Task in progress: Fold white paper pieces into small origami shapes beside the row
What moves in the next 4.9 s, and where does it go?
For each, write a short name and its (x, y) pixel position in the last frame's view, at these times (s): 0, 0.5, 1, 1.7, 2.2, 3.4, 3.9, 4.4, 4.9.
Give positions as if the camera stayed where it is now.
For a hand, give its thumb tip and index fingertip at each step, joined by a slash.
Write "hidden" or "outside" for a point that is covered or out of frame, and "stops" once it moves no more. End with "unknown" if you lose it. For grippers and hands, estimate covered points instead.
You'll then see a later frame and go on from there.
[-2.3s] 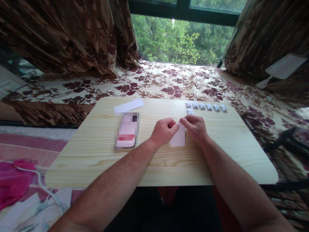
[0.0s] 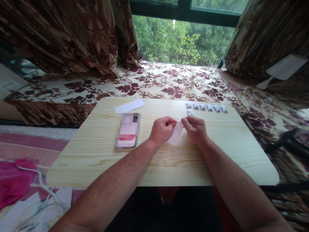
white paper piece with creases: (176, 134) (176, 132) (177, 131) (172, 120) (175, 117) (174, 120) (175, 120) (178, 127) (179, 129)
left hand: (176, 123)/(177, 124) (175, 123)/(177, 123) (174, 123)/(177, 122) (171, 116)/(166, 116) (172, 118)/(169, 119) (170, 115)/(166, 121) (175, 120)/(172, 122) (177, 121)/(176, 117) (178, 127)/(179, 125)
right hand: (183, 119)/(184, 128) (185, 117)/(185, 126) (186, 116)/(186, 125) (178, 124)/(179, 125) (182, 118)/(186, 122) (180, 130)/(178, 124) (183, 121)/(183, 121) (180, 125)/(182, 124) (180, 124)/(181, 124)

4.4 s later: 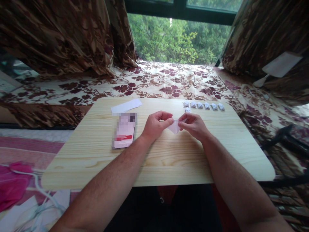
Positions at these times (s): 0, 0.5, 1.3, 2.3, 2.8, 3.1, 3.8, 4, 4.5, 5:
white paper piece with creases: (175, 126) (176, 128) (175, 123) (176, 121) (175, 121) (174, 119) (175, 123) stops
left hand: (174, 120)/(173, 116) (175, 126)/(176, 124) (174, 119)/(171, 122) (176, 123)/(173, 123) (177, 123)/(174, 124) (174, 122)/(172, 120) (173, 124)/(175, 119) (172, 123)/(175, 118) (173, 122)/(174, 119) (177, 126)/(177, 118)
right hand: (177, 124)/(179, 123) (177, 123)/(178, 123) (178, 118)/(180, 120) (179, 116)/(180, 119) (179, 115)/(179, 120) (177, 120)/(177, 114) (182, 120)/(178, 118) (183, 122)/(179, 119) (184, 121)/(182, 121) (184, 122)/(182, 122)

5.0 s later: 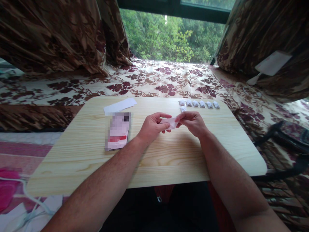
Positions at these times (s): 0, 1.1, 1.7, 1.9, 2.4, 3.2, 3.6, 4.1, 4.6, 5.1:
white paper piece with creases: (170, 123) (171, 120) (169, 123) (169, 123) (171, 123) (172, 118) (169, 119) (171, 119) (173, 118) (174, 117)
left hand: (172, 125)/(171, 117) (171, 124)/(170, 117) (167, 120)/(171, 116) (168, 121)/(171, 116) (171, 120)/(173, 123) (172, 119)/(173, 117) (166, 117)/(166, 122) (166, 116)/(169, 120) (175, 127)/(175, 122) (174, 128)/(172, 123)
right hand: (178, 121)/(177, 121) (177, 116)/(177, 116) (177, 121)/(175, 119) (178, 121)/(176, 120) (176, 120)/(177, 119) (177, 118)/(175, 110) (176, 120)/(174, 113) (178, 117)/(179, 116) (180, 115)/(183, 116) (180, 114)/(184, 116)

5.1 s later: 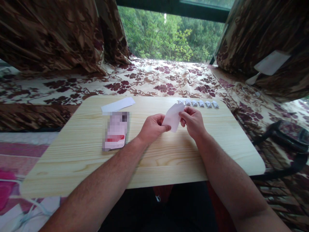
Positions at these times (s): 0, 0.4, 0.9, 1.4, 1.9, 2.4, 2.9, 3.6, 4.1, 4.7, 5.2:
white paper piece with creases: (173, 117) (169, 126) (172, 126) (173, 129) (172, 126) (170, 123) (170, 122) (170, 125) (172, 128) (171, 124) (170, 121)
left hand: (173, 128)/(171, 122) (167, 116)/(164, 120) (165, 118)/(164, 117) (162, 120)/(163, 117) (168, 120)/(166, 116) (169, 121)/(167, 115) (170, 121)/(166, 115) (164, 119)/(163, 115) (161, 120)/(161, 117) (162, 117)/(163, 113) (168, 118)/(165, 117)
right hand: (179, 113)/(183, 116) (173, 120)/(177, 120) (171, 120)/(171, 124) (171, 123)/(167, 121) (172, 121)/(168, 116) (172, 120)/(169, 114) (172, 117)/(170, 110) (170, 120)/(165, 118) (171, 122)/(167, 119) (174, 120)/(170, 117) (173, 119)/(168, 115)

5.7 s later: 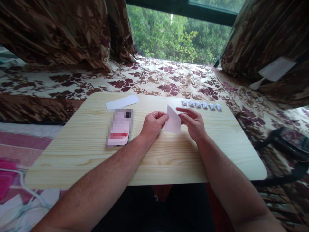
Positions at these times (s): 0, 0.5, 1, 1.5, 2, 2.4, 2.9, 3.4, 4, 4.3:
white paper piece with creases: (173, 121) (172, 122) (175, 131) stops
left hand: (170, 115)/(168, 118) (171, 116)/(168, 119) (176, 123)/(172, 126) stops
right hand: (181, 115)/(176, 111) (177, 117)/(177, 120) (178, 116)/(179, 120) (178, 116)/(179, 120) (179, 115)/(180, 118) (177, 117)/(179, 120) (178, 116)/(178, 120) (179, 115)/(177, 119) (178, 115)/(179, 120) (178, 114)/(180, 121)

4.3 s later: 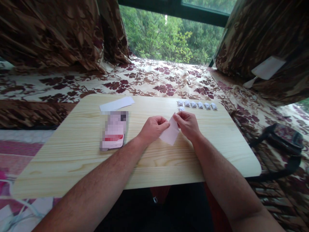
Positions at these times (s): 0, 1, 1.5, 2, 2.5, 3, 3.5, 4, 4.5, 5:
white paper piece with creases: (170, 131) (167, 127) (165, 126) (164, 122) (167, 125) (165, 133) (165, 134) (164, 136) (166, 136) (164, 133)
left hand: (171, 124)/(167, 127) (166, 120)/(163, 123) (164, 119)/(161, 122) (161, 115)/(160, 118) (165, 118)/(162, 121) (170, 123)/(164, 125) (164, 118)/(159, 120) (167, 120)/(163, 123) (168, 120)/(164, 124) (162, 116)/(159, 120)
right hand: (173, 114)/(175, 121) (172, 121)/(172, 121) (173, 124)/(170, 124) (174, 121)/(172, 121) (170, 120)/(173, 127) (166, 127)/(174, 133) (166, 128)/(173, 133) (166, 127)/(173, 133) (165, 126)/(173, 132) (169, 128)/(173, 134)

